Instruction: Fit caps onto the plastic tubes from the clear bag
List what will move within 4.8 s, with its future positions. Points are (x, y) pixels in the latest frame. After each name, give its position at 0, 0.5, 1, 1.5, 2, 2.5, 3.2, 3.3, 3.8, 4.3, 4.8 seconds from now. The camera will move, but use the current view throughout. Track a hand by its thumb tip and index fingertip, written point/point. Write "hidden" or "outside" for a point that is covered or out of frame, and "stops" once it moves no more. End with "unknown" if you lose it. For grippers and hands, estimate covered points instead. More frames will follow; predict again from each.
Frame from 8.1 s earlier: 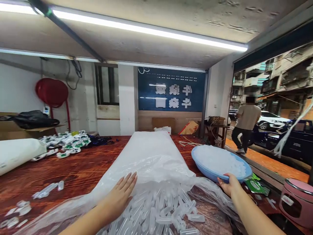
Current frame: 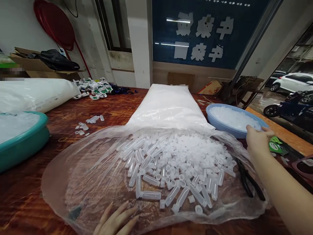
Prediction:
clear plastic tube: hidden hidden hidden hidden outside outside outside outside (172, 196) (187, 220) outside
small translucent cap: hidden hidden hidden hidden outside outside outside outside (176, 196) (194, 221) outside
clear plastic tube: hidden hidden hidden hidden (169, 198) (169, 198) (169, 198) (169, 198) (172, 214) outside outside
small translucent cap: hidden hidden hidden hidden (202, 215) (202, 215) (202, 215) (202, 215) (202, 215) (204, 223) outside

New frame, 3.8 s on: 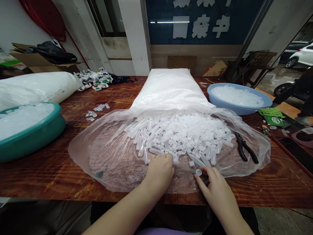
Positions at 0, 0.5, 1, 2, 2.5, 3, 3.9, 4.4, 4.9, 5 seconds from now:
clear plastic tube: (173, 159) (185, 173) (169, 204) hidden hidden (152, 165) (152, 177) outside hidden hidden
small translucent cap: (176, 159) (191, 173) (174, 205) hidden hidden (150, 161) (148, 175) outside hidden hidden
clear plastic tube: (173, 171) (176, 183) (181, 199) hidden hidden (157, 163) (156, 171) outside hidden hidden
small translucent cap: (199, 172) (199, 173) (188, 199) hidden hidden (154, 158) (152, 167) outside hidden hidden
clear plastic tube: (156, 161) (156, 161) (156, 161) (165, 161) (169, 160) (171, 170) (171, 175) hidden hidden hidden
small translucent cap: (164, 172) (164, 172) (164, 172) (164, 172) (170, 174) (179, 177) (183, 181) hidden hidden hidden
small translucent cap: hidden hidden hidden hidden hidden hidden (192, 166) (192, 165) (207, 175) (218, 177)
left hand: (170, 163)/(170, 163) (177, 174)/(183, 169) (166, 209)/(180, 201) (144, 171)/(149, 166) (164, 167)/(165, 164) (166, 163)/(164, 166) (171, 173)/(168, 172) outside (186, 223)/(186, 202) outside/(188, 217)
right hand: (198, 173)/(199, 169) (200, 180)/(194, 165) (187, 203)/(182, 201) (165, 175)/(160, 172) (167, 176)/(165, 174) (185, 184)/(179, 176) (184, 176)/(180, 190) (190, 168)/(191, 169) (205, 177)/(206, 173) (216, 181)/(216, 175)

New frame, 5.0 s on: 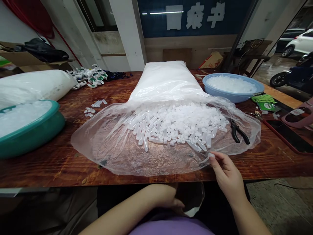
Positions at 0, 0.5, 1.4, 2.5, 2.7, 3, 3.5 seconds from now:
small translucent cap: (211, 155) (213, 158) (184, 179) hidden hidden hidden hidden
clear plastic tube: (194, 146) (201, 144) (178, 180) hidden hidden hidden hidden
left hand: (187, 210)/(186, 192) (196, 149)/(195, 148) (170, 183)/(173, 182) unknown
right hand: (209, 158)/(209, 154) (212, 162)/(212, 157) (184, 177)/(180, 183) (160, 162)/(172, 168) (174, 155)/(177, 153) (191, 144)/(192, 141) (185, 156)/(183, 149)

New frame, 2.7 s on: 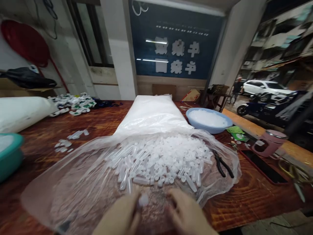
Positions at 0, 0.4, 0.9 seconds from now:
right hand: (164, 202)/(168, 199) (182, 184)/(182, 179) (177, 203)/(175, 193)

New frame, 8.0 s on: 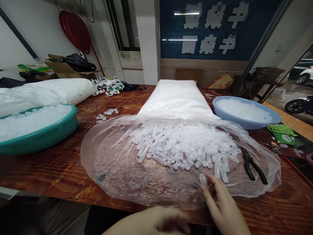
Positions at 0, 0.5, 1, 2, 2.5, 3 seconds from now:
clear plastic tube: hidden (172, 177) (171, 185) (171, 191) (171, 189) hidden
small translucent cap: (203, 179) (196, 179) (190, 179) (173, 191) (174, 188) hidden
right hand: (202, 186)/(201, 175) (207, 169)/(205, 164) (190, 179)/(188, 175) (171, 192)/(168, 188) (172, 193)/(172, 190) (166, 168)/(165, 169)

